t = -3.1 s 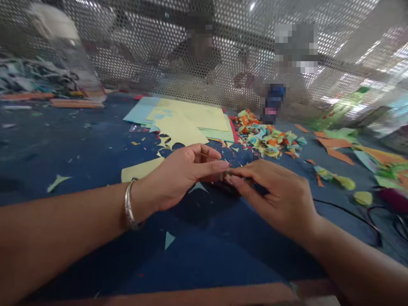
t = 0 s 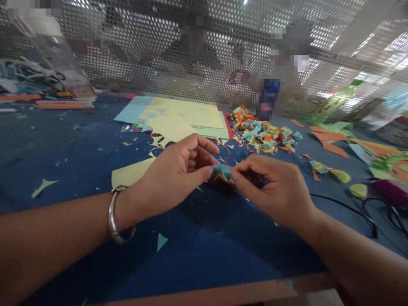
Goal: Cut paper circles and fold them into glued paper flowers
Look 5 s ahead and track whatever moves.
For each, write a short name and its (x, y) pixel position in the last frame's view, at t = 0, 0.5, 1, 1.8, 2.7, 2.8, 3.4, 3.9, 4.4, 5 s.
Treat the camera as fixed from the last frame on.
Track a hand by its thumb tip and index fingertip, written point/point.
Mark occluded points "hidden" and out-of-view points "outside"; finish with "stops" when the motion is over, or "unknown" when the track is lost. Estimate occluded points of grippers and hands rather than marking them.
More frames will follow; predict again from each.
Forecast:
blue and yellow folded paper flower: (222, 173) (214, 169) (212, 163) (214, 175) (214, 177) (214, 177) (214, 177) (214, 176) (212, 169) (215, 162)
blue hot glue gun: (259, 180) (259, 180) hidden hidden (260, 183) (260, 183) (261, 184) (263, 182) (263, 164) (266, 172)
left hand: (221, 170)/(216, 156) (212, 168)/(207, 148) (208, 163)/(200, 152) (203, 169)/(203, 165) (201, 171)/(203, 169) (202, 171)/(204, 169) (201, 171)/(203, 171) (201, 172)/(203, 171) (206, 168)/(209, 163) (209, 164)/(211, 160)
right hand: (237, 175)/(236, 185) (263, 167)/(260, 168) unknown

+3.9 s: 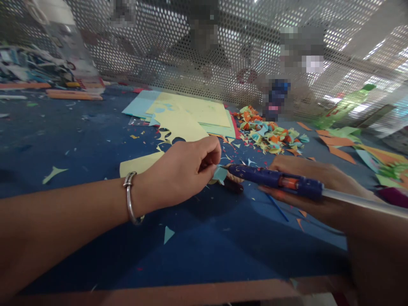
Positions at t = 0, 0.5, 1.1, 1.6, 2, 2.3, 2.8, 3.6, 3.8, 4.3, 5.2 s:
blue and yellow folded paper flower: (220, 173) (219, 167) (222, 159) (227, 159) (235, 166) (236, 172) (233, 169) (218, 196) (218, 196) (220, 196) (233, 179)
blue hot glue gun: (279, 180) (277, 163) (274, 172) (257, 173) stops
left hand: (209, 168)/(212, 168) (215, 164)/(218, 160) (219, 161)/(221, 157) (222, 159)/(218, 158) (235, 164)/(225, 167) (239, 172)/(230, 175) (232, 168)/(225, 165) (205, 146)/(215, 127) (200, 138)/(212, 117) (218, 195)/(224, 190) (235, 174)/(228, 157)
right hand: (265, 189)/(284, 191) (266, 170)/(281, 173) (289, 175)/(283, 172) (281, 181)/(271, 165) (244, 175)/(245, 176) (243, 174)/(243, 183) (238, 172)/(241, 183) (249, 183)/(259, 187) (260, 187)/(269, 188) (270, 187)/(281, 189) (241, 181)/(239, 184)

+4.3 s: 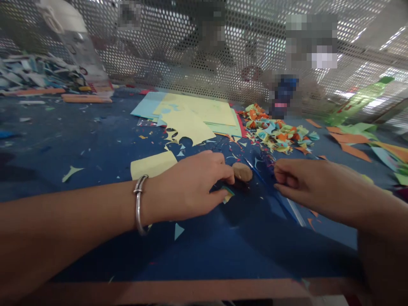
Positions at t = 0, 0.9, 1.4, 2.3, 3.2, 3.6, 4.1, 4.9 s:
blue and yellow folded paper flower: (228, 194) (241, 177) (237, 174) (237, 175) (239, 183) (244, 183) (248, 182) (241, 179)
left hand: (226, 192)/(232, 188) (243, 172)/(236, 155) (235, 173)/(241, 140) (229, 174)/(244, 141) (246, 182)/(245, 154) (246, 195)/(252, 160) (243, 195)/(254, 155) (235, 179)/(240, 177)
right hand: (278, 185)/(290, 187) (250, 179)/(247, 181) (247, 179)/(245, 180) (244, 181)/(244, 182) (250, 183)/(244, 185) (252, 180)/(250, 186) (256, 180)/(251, 183) (253, 182)/(248, 184)

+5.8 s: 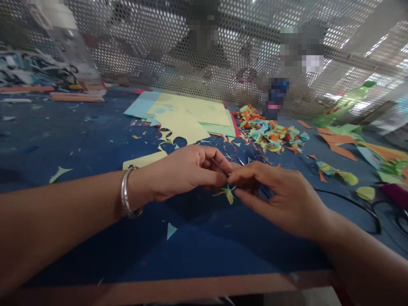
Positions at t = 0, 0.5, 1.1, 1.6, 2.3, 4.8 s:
blue and yellow folded paper flower: (228, 193) (229, 192) (234, 187) (232, 185) (231, 177) (220, 154)
blue hot glue gun: (266, 191) (266, 191) hidden hidden hidden (297, 155)
left hand: (231, 182)/(231, 175) (238, 182)/(232, 178) (227, 189)/(232, 185) (223, 183)/(230, 184) (235, 188)/(237, 181) (216, 159)/(218, 155)
right hand: (239, 191)/(230, 187) (244, 193)/(241, 195) (244, 187)/(241, 189) (241, 186)/(240, 190) (243, 183)/(243, 187) (280, 169)/(287, 177)

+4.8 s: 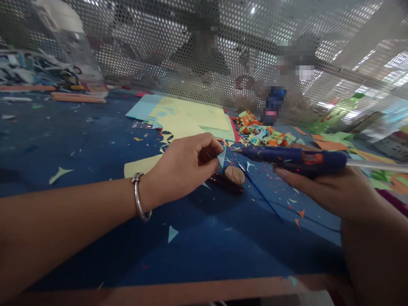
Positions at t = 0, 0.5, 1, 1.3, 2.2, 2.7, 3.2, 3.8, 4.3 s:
blue and yellow folded paper flower: (222, 157) (223, 163) (225, 162) (224, 161) (222, 149) (199, 130) (199, 128) (194, 125) (194, 128)
blue hot glue gun: (295, 160) (293, 171) (289, 174) (290, 174) (295, 167) (273, 168) (262, 171) stops
left hand: (218, 163)/(220, 159) (217, 167)/(222, 163) (219, 169)/(223, 166) (219, 169)/(223, 166) (219, 156)/(221, 150) (199, 131)/(200, 128) (196, 132)/(197, 128) (194, 131)/(194, 123) (193, 133)/(195, 123)
right hand: (278, 173)/(285, 181) (277, 183)/(279, 184) (274, 185)/(276, 183) (275, 186)/(275, 183) (276, 175)/(281, 175) (273, 174)/(273, 167) (272, 173)/(265, 162) (194, 170)/(191, 169) (200, 165)/(197, 166)

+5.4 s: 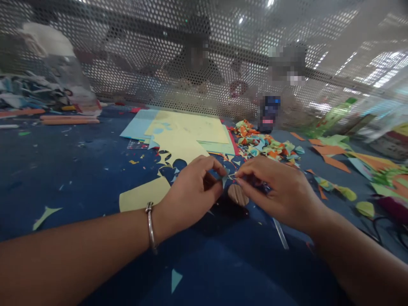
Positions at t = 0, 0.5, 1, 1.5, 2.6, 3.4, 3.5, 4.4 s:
blue and yellow folded paper flower: (226, 180) (227, 183) (226, 184) (223, 174) (226, 179) (228, 178) (229, 180) (227, 192)
left hand: (217, 185)/(223, 178) (218, 188)/(225, 184) (221, 189)/(226, 182) (222, 182)/(220, 171) (216, 180)/(220, 173) (214, 176)/(221, 176) (214, 178)/(223, 180) (214, 184)/(222, 187)
right hand: (242, 179)/(239, 183) (238, 187)/(233, 191) (236, 190)/(232, 191) (239, 185)/(239, 180) (240, 184)/(237, 189) (239, 180)/(240, 188) (239, 176)/(241, 186) (237, 193)/(229, 183)

